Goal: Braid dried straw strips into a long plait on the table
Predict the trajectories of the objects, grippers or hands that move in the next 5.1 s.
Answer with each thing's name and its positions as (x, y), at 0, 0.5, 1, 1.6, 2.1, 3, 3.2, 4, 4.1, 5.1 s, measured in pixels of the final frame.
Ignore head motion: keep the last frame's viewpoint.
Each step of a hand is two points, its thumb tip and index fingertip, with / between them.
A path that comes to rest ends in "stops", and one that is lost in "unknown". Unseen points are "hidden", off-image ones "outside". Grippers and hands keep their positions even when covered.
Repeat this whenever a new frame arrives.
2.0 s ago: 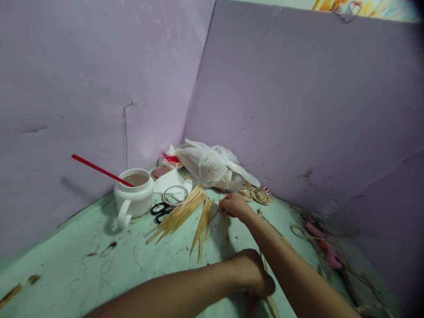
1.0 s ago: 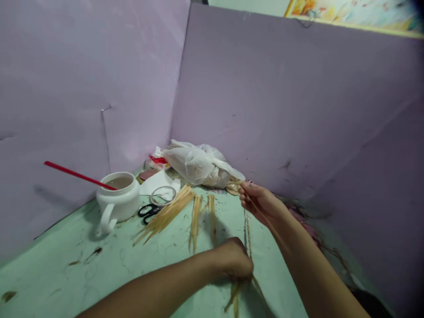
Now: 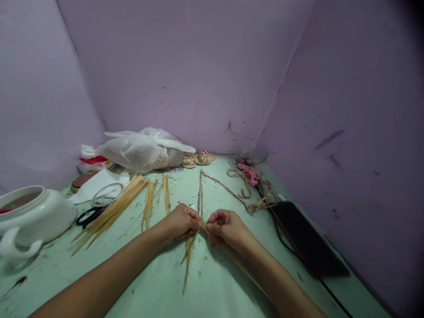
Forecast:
dried straw strip: (229, 254) (225, 250) (221, 264) (236, 273) (223, 266) (228, 266) (229, 263) (223, 266) (222, 268) (197, 275)
left hand: (203, 227)/(201, 229) (202, 226)/(200, 230) (201, 227)/(200, 229) (199, 231)/(199, 235) (194, 229)/(194, 235) (205, 227)/(205, 233) (200, 227)/(198, 230) (200, 230)/(201, 234) (200, 229)/(199, 234) (204, 227)/(205, 238)
right hand: (206, 226)/(210, 225) (205, 225)/(207, 226) (206, 226)/(203, 232) (204, 229)/(205, 230) (203, 228)/(204, 231) (203, 226)/(205, 228) (204, 226)/(206, 229) (208, 227)/(209, 233) (207, 227)/(208, 230) (201, 225)/(206, 234)

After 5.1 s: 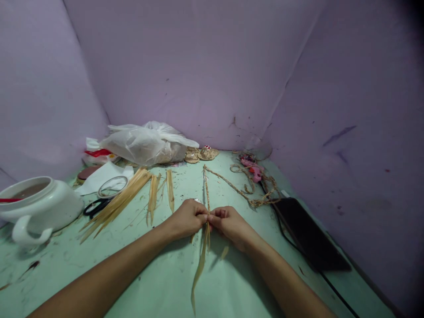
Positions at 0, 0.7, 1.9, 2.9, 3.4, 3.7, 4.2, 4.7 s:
dried straw strip: (200, 265) hidden (195, 258) (195, 255) (189, 241) (188, 242) (185, 249) (184, 251)
left hand: (208, 220)/(209, 230) (212, 248)/(214, 244) (205, 223)/(210, 230) (196, 248)/(189, 245) (179, 250)/(165, 252) (181, 252)/(174, 253) (177, 261)/(173, 265) (185, 245)/(174, 250)
right hand: (205, 218)/(210, 226) (207, 221)/(206, 222) (209, 223)/(211, 228) (211, 219)/(210, 220) (212, 220)/(210, 218) (214, 219)/(211, 218) (211, 220)/(208, 219) (210, 220)/(208, 219)

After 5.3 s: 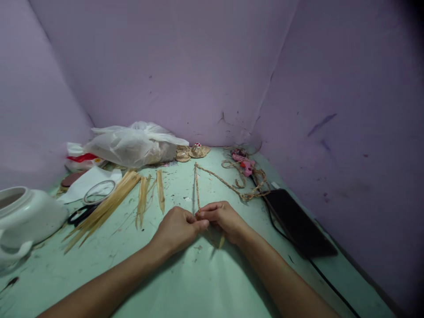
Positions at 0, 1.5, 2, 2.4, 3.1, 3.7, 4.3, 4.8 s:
dried straw strip: hidden (167, 265) (165, 268) (174, 252) (174, 258) (175, 263) (165, 256) (169, 253)
left hand: (205, 225)/(195, 238) (195, 222)/(190, 233) (195, 223)/(190, 231) (189, 219)/(186, 230) (197, 235)/(201, 231) (197, 221)/(193, 228) (193, 224)/(193, 228) (195, 225)/(194, 227)
right hand: (199, 217)/(198, 215) (196, 218)/(196, 218) (196, 218)/(196, 219) (197, 218)/(194, 218) (195, 219)/(192, 219) (198, 219)/(197, 228) (204, 223)/(202, 228) (195, 238)/(198, 240)

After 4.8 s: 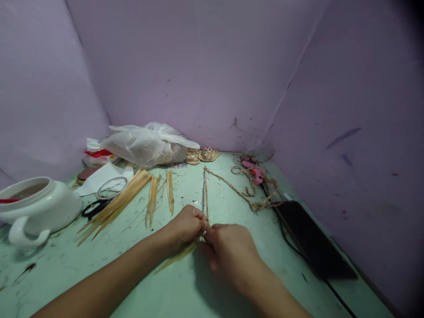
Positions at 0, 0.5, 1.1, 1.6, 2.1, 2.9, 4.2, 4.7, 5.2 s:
braided straw plait: (207, 196) (206, 194) (205, 195) (205, 195) (205, 194) (206, 197) (200, 205) (201, 201) (203, 199)
wide dried straw strip: (170, 191) (170, 191) (170, 191) (170, 191) (170, 191) (170, 191) (170, 191) (178, 174) (261, 243)
left hand: (206, 230)/(205, 231) (204, 231)/(203, 233) (200, 231)/(198, 238) (200, 222)/(201, 222) (205, 230)/(203, 234) (204, 231)/(204, 232) (202, 236)/(203, 235) (201, 234)/(205, 230) (205, 231)/(202, 234)
right hand: (206, 243)/(208, 245) (207, 226)/(206, 232) (208, 227)/(209, 231) (206, 224)/(206, 228) (209, 225)/(207, 231) (206, 243)/(203, 243) (183, 176)/(185, 178) (167, 160)/(169, 165) (228, 205)/(231, 208)

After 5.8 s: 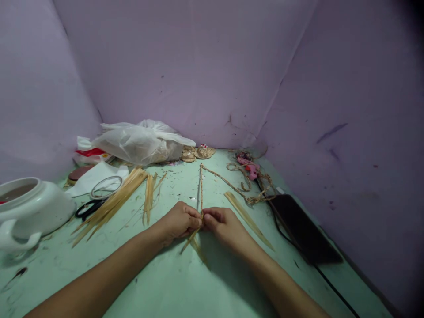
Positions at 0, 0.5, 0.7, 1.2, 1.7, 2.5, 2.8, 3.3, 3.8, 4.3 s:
wide dried straw strip: (246, 218) (246, 218) (246, 218) (246, 218) (246, 218) (219, 191) (176, 259) (175, 259) (166, 267) (171, 271)
left hand: (202, 224)/(198, 229) (196, 228)/(192, 236) (200, 238)/(199, 243) (203, 228)/(203, 233) (202, 199)/(202, 201) (217, 158)/(208, 160) (197, 225)/(193, 226) (197, 219)/(195, 223) (198, 227)/(195, 231) (199, 231)/(201, 229)
right hand: (203, 218)/(199, 227) (203, 224)/(206, 227) (202, 222)/(205, 223) (201, 223)/(204, 223) (204, 228)/(203, 231) (208, 229)/(205, 231) (204, 227)/(202, 231) (204, 228)/(203, 230) (202, 228)/(203, 226) (203, 224)/(205, 224)

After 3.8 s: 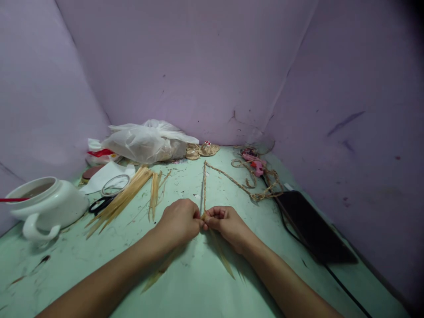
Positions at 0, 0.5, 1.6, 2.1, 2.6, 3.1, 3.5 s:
wide dried straw strip: (169, 260) (174, 264) (166, 259) (187, 273) (200, 271) (174, 263) (172, 266)
left hand: (200, 223)/(197, 227) (202, 227)/(203, 225) (201, 223)/(201, 228) (204, 222)/(201, 227) (205, 222)/(202, 225) (200, 211)/(197, 207) (198, 222)/(200, 224)

